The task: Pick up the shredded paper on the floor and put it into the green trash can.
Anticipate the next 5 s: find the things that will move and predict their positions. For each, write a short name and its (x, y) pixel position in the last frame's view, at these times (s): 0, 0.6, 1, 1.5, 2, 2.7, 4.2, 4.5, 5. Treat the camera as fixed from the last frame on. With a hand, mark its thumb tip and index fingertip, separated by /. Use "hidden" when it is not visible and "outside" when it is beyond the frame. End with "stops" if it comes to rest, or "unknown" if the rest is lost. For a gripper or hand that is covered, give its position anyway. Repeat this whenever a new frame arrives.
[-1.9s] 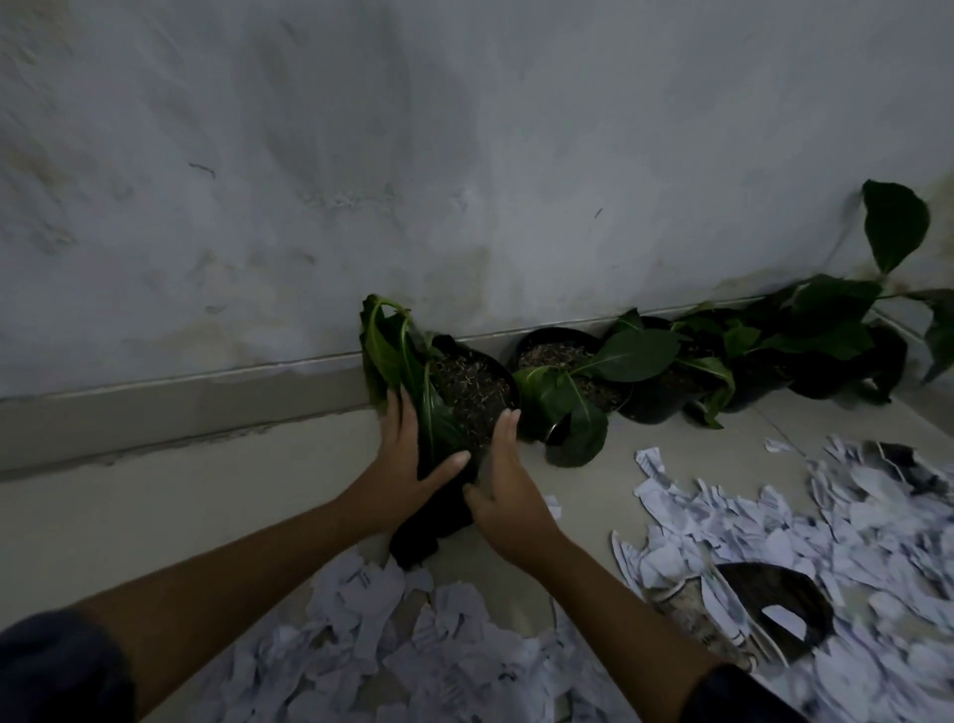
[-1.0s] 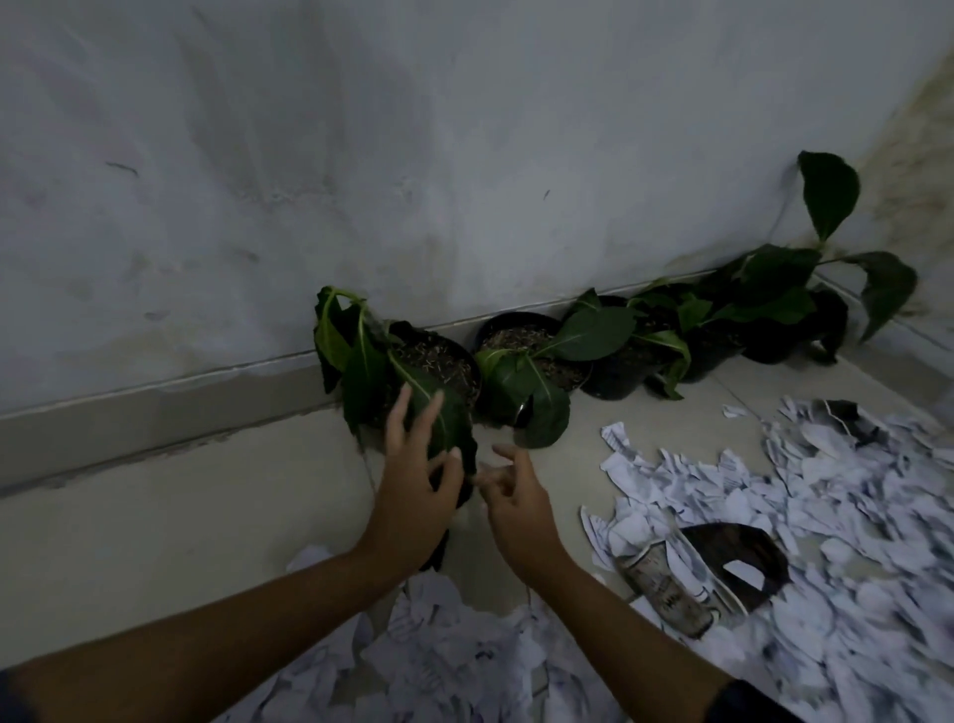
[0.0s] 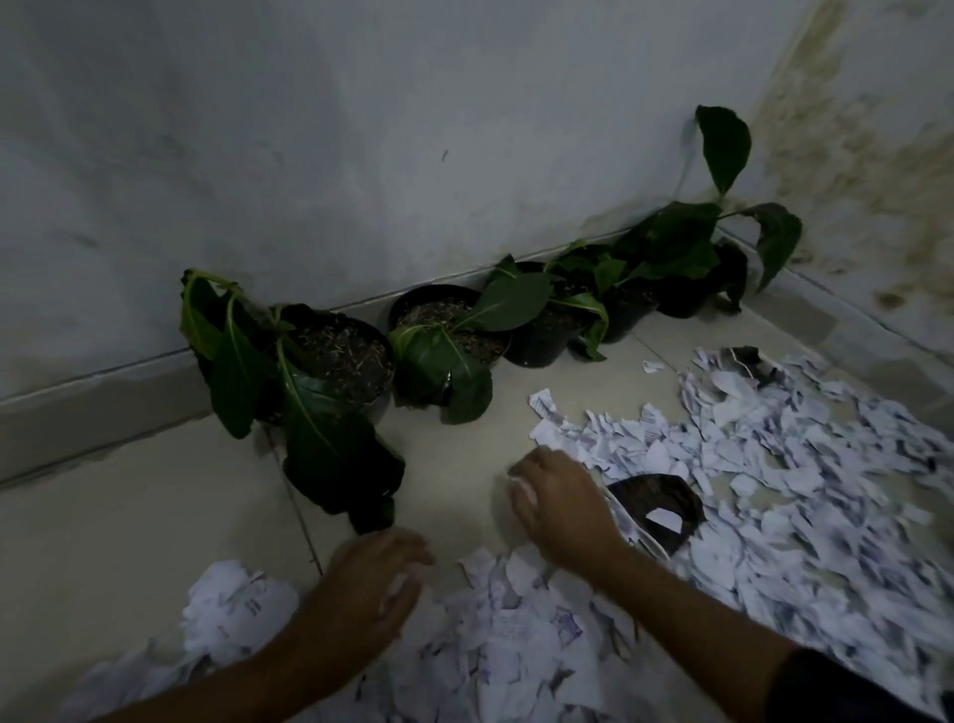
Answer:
left hand: (420, 570)/(444, 557) (416, 617)/(418, 532) (347, 626)/(333, 545) (179, 639)/(198, 586) (199, 706)/(196, 640) (511, 506)/(497, 463) outside/(946, 359) (913, 408)/(879, 362) (890, 368)/(831, 348)
right hand: (509, 475)/(507, 469) (507, 492)/(507, 444) (400, 620)/(395, 559) (257, 638)/(243, 578) (219, 704)/(208, 648) (542, 473)/(541, 428) outside outside (949, 426)/outside

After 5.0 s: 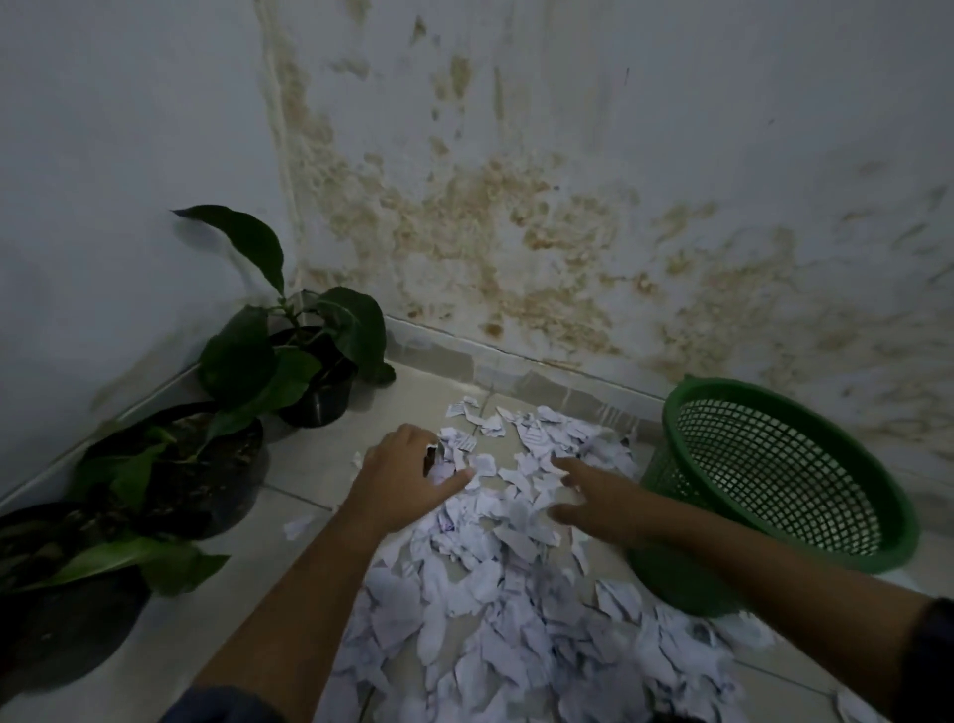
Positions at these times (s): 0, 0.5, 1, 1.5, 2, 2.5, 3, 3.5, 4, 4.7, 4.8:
crushed dark paper cup with white rim: (432, 458) (432, 458) (432, 458) (432, 458) (432, 458) (432, 458) (432, 458) (432, 458) (432, 458) (426, 475) (444, 515)
handful of white paper scraps: hidden (465, 528) (469, 526) (479, 537) (524, 476) (720, 394) (752, 483) hidden hidden hidden hidden
handful of white paper scraps: hidden hidden hidden hidden hidden hidden hidden hidden (462, 457) (454, 503) (470, 493)
left hand: (475, 470)/(440, 442) (414, 488)/(393, 483) (449, 490)/(431, 496) (466, 497)/(463, 526) (494, 436)/(497, 468) (662, 329)/(675, 371) (759, 403)/(752, 397) (598, 377)/(589, 366) (428, 452)/(394, 452) (403, 447)/(412, 436) (396, 457)/(412, 449)
right hand: (542, 504)/(546, 452) (506, 494)/(508, 464) (486, 481)/(482, 471) (486, 494)/(484, 518) (551, 447)/(559, 477) (779, 366)/(772, 398) (794, 427)/(783, 437) (637, 387)/(641, 358) (509, 452)/(510, 432) (449, 454)/(433, 445) (461, 459)/(439, 454)

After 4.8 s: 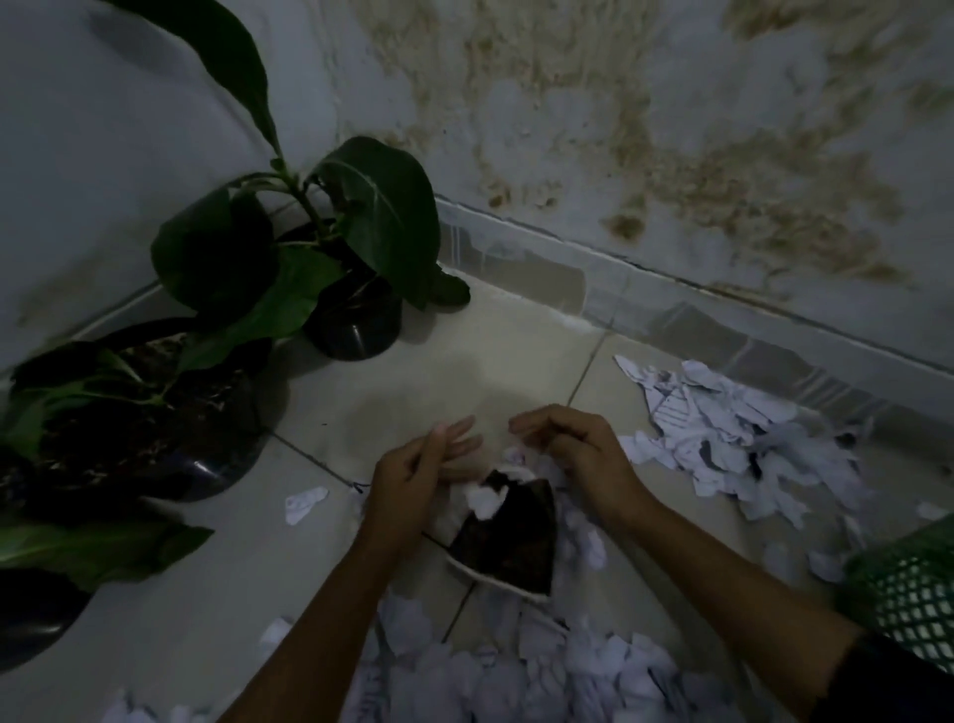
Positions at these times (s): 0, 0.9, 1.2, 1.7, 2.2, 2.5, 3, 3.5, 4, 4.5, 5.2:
crushed dark paper cup with white rim: (507, 534) (479, 632) (511, 668) (555, 719) stops
handful of white paper scraps: (555, 499) (487, 530) (506, 575) (604, 609) outside hidden outside hidden hidden hidden hidden
handful of white paper scraps: (693, 417) (693, 417) (693, 417) (693, 417) (693, 417) (693, 417) (693, 417) (693, 417) (659, 444) (620, 480) (576, 561)
left hand: (442, 429)/(469, 417) (449, 531)/(468, 504) (503, 586)/(501, 563) (514, 514)/(516, 587) outside outside outside (532, 516)/(517, 470) (559, 529)/(561, 486) (558, 519)/(555, 476) (584, 505)/(540, 428)
right hand: (546, 442)/(511, 429) (509, 504)/(487, 497) (531, 565)/(514, 552) (680, 516)/(717, 617) unknown

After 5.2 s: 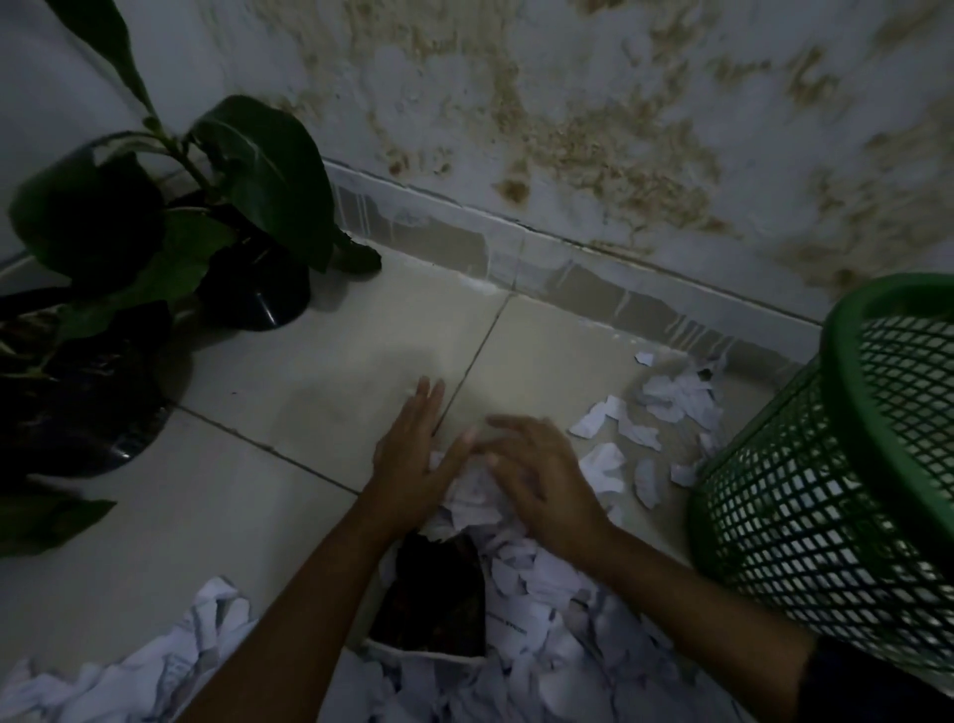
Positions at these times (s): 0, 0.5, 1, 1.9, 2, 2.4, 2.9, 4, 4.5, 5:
handful of white paper scraps: (474, 489) (467, 531) (528, 473) outside outside outside hidden hidden hidden hidden
handful of white paper scraps: (678, 397) (678, 397) (678, 397) (678, 397) (678, 397) (678, 397) (678, 397) (635, 388) (599, 408) (591, 411)
left hand: (473, 435)/(444, 379) (483, 525)/(472, 516) (473, 434)/(466, 483) outside outside (934, 219)/(946, 201) (475, 418)/(435, 386) (503, 393)/(478, 338) (491, 395)/(485, 370) (510, 430)/(514, 410)
right hand: (490, 450)/(470, 444) (474, 527)/(465, 514) (581, 426)/(592, 492) outside outside outside (570, 407)/(590, 372) (611, 366)/(636, 352) (613, 359)/(631, 366) (612, 350)/(638, 340)

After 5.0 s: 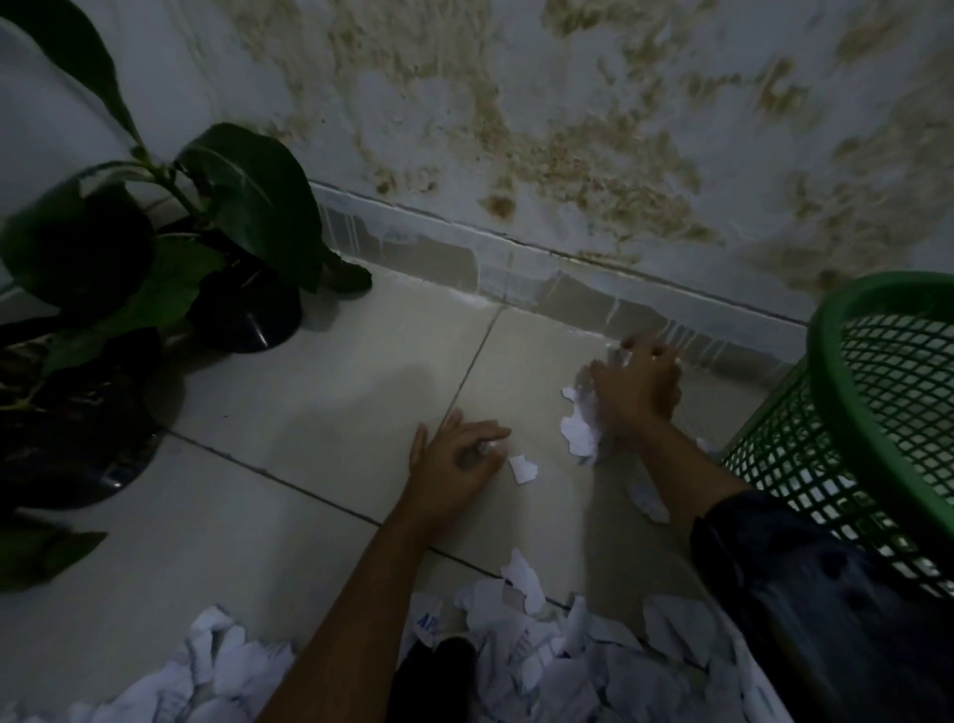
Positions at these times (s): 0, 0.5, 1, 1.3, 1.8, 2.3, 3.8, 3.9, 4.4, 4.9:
handful of white paper scraps: (584, 420) (557, 454) (534, 455) (554, 455) (499, 454) (538, 517) (498, 598) (503, 573) (736, 317) (521, 376)
left hand: (504, 443)/(507, 423) (508, 446)/(506, 418) (506, 450)/(497, 419) (510, 453)/(499, 413) (509, 449)/(484, 403) (529, 489)/(514, 441) (488, 584)/(468, 599) (471, 532)/(443, 578) (833, 201)/(774, 300) outside
right hand: (602, 359)/(627, 348) (565, 360)/(579, 337) (545, 401)/(561, 402) (545, 368)/(554, 331) (512, 421)/(511, 404) (607, 417)/(630, 416) (532, 573)/(563, 623) (550, 536)/(589, 604) outside outside

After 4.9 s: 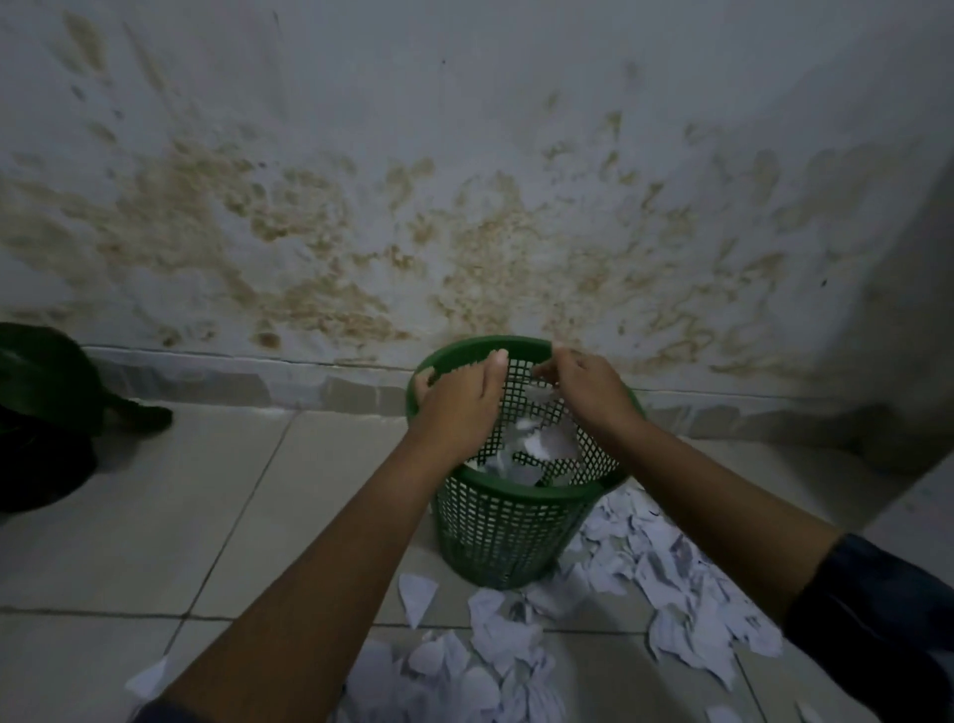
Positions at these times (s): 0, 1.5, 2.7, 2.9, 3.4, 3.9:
green mesh trash can: (519, 465) (271, 447) (325, 422) stops
handful of white paper scraps: hidden (476, 563) (495, 499) (516, 533) (585, 538) (570, 541)
left hand: (499, 348)/(503, 367) (283, 352)/(238, 315) (482, 488)/(469, 456) (497, 493)/(487, 462) (576, 530)/(560, 493) (549, 514)/(543, 515)
right hand: (559, 338)/(532, 370) (339, 360)/(364, 311) (497, 479)/(487, 469) (539, 475)/(521, 470) (619, 509)/(616, 497) (706, 503)/(709, 491)

